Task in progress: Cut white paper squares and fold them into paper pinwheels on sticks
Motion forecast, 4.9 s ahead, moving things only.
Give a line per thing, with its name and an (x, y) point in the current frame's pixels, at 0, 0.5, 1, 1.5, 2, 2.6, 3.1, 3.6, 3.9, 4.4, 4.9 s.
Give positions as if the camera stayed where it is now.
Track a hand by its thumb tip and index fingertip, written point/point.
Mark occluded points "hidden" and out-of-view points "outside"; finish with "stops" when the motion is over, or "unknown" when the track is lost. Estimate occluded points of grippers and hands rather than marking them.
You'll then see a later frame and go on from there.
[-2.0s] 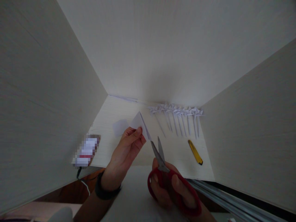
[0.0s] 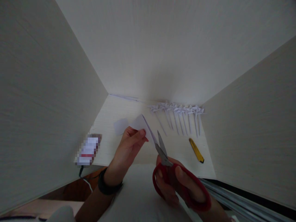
red-handled scissors: (171, 170) (172, 169) (171, 169) (170, 169) (169, 169) (170, 169) (171, 169) (171, 169) (170, 169) (181, 140) (175, 137)
white paper square with slits: (142, 126) (146, 130) (144, 129) (144, 129) (146, 132) (147, 133) (149, 134) (150, 134) (144, 129) (153, 146) (155, 143)
left hand: (148, 129)/(145, 128) (153, 135)/(149, 133) (151, 135)/(148, 132) (151, 136)/(148, 134) (153, 140)/(149, 138) (153, 140)/(150, 139) (158, 141)/(153, 138) (158, 141)/(153, 138) (150, 133)/(146, 130) (151, 141)/(155, 141) (156, 141)/(155, 143)
right hand: (174, 166)/(162, 178) (176, 166)/(162, 177) (175, 168)/(166, 185) (173, 165)/(159, 175) (171, 168)/(153, 162) (172, 169)/(155, 160) (171, 170)/(161, 173) (169, 169)/(160, 174) (173, 173)/(159, 173) (162, 148)/(169, 143) (158, 144)/(170, 138)

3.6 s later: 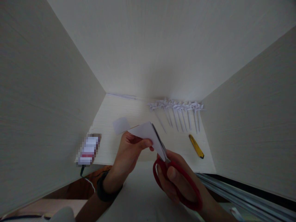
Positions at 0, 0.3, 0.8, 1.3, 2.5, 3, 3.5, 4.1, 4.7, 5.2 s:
red-handled scissors: (170, 168) (169, 168) (181, 137) (174, 135) (176, 168) (173, 168) (173, 168) (171, 165) (171, 163) (172, 162)
white paper square with slits: (148, 133) (142, 128) (152, 145) (154, 142) (139, 121) (144, 126) (144, 126) (148, 130) (148, 130) (152, 133)
left hand: (156, 140)/(152, 137) (149, 132)/(144, 129) (149, 140)/(154, 140) (155, 139)/(154, 142) (144, 122)/(139, 128) (148, 128)/(147, 131) (146, 128)/(146, 133) (149, 133)/(147, 139) (151, 134)/(149, 137) (154, 136)/(153, 139)
right hand: (168, 168)/(159, 173) (173, 171)/(159, 172) (161, 146)/(168, 141) (157, 143)/(169, 136) (180, 171)/(166, 175) (178, 160)/(164, 174) (177, 165)/(172, 189) (176, 161)/(161, 174) (175, 155)/(160, 171) (177, 152)/(161, 170)

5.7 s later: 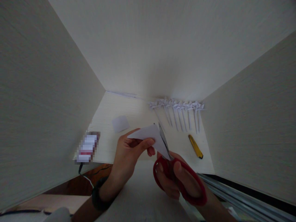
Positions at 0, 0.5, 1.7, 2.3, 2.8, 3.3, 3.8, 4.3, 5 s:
red-handled scissors: (173, 165) (178, 174) (178, 175) (179, 170) (180, 166) (186, 138) (201, 143) (199, 150) (169, 143)
white paper square with slits: (153, 134) (158, 146) (157, 145) (139, 134) (141, 136) (146, 138) (139, 131) (141, 138) (146, 138)
left hand: (154, 139)/(152, 141) (158, 148)/(155, 150) (156, 147)/(155, 149) (142, 132)/(138, 137) (145, 130)/(142, 134) (150, 138)/(149, 138) (146, 134)/(142, 138) (147, 137)/(143, 141) (156, 142)/(153, 144)
right hand: (175, 160)/(155, 163) (183, 183)/(158, 165) (180, 181)/(156, 168) unknown

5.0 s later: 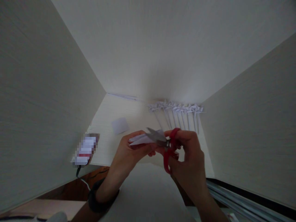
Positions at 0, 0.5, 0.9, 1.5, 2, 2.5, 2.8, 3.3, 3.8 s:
red-handled scissors: (168, 144) (170, 143) (170, 140) (170, 141) (179, 137) (179, 136) (179, 137) (177, 140) (177, 140)
white paper square with slits: (146, 139) (155, 143) (156, 144) (156, 145) (157, 146) (158, 150) (160, 153) (159, 150) (159, 148)
left hand: (156, 144)/(153, 145) (157, 150)/(156, 132) (158, 144)/(159, 135) (156, 142)/(158, 133) (152, 146)/(157, 130) (154, 151)/(158, 133) (159, 153)/(159, 149) (155, 142)/(156, 143) (151, 144)/(152, 146)
right hand: (163, 151)/(173, 139) (156, 157)/(161, 147) (158, 152)/(167, 142) (157, 151)/(168, 140) (166, 143)/(172, 139) (167, 143)/(172, 140) (166, 142)/(172, 140) (164, 146)/(174, 141) (164, 152)/(174, 140)

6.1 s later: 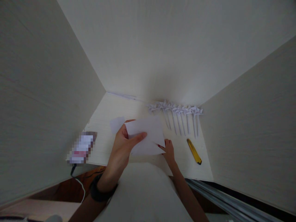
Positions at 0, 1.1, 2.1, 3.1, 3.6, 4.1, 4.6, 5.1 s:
red-handled scissors: hidden (195, 140) (170, 135) (185, 129) (173, 128) (171, 131) (184, 133) (174, 144)
white paper square with slits: (147, 136) (139, 139) (149, 139) (155, 156) (151, 162) (153, 166) (146, 146) (152, 153)
left hand: (146, 132)/(139, 123) (140, 134)/(132, 123) (145, 135)/(143, 125) (160, 138)/(160, 143) (157, 138)/(158, 146) (161, 141)/(160, 146) (147, 126)/(142, 133) (147, 131)/(156, 135)
right hand: (161, 139)/(162, 136) (193, 142)/(188, 142) (163, 139)/(171, 131) (165, 134)/(175, 127) (159, 141)/(168, 128) (157, 142)/(166, 127) (166, 141)/(174, 130) (162, 150)/(170, 141)

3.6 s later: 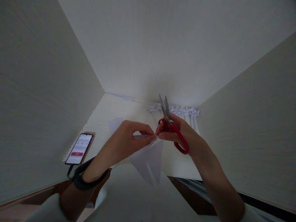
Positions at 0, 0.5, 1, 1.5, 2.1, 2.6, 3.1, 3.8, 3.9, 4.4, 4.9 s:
red-handled scissors: (171, 126) (169, 129) (181, 130) (172, 142) (175, 130) (171, 131) (168, 131) (169, 129) (168, 129) (169, 129) (168, 135)
white paper square with slits: (150, 158) (151, 162) (145, 143) (151, 150) (147, 160) (147, 159) (146, 155) (148, 138) (148, 138) (148, 149) (144, 152)
left hand: (156, 136)/(156, 143) (159, 138)/(158, 144) (145, 124)/(141, 131) (146, 129)/(154, 134) (153, 137)/(152, 139) (153, 137)/(152, 140) (150, 136)/(148, 139) unknown
right hand: (157, 138)/(165, 126) (155, 139)/(164, 125) (164, 138)/(172, 128) (161, 148)/(168, 139) (163, 141)/(165, 131) (158, 144)/(165, 130) (155, 141)/(162, 130) (157, 135)/(165, 128) stops

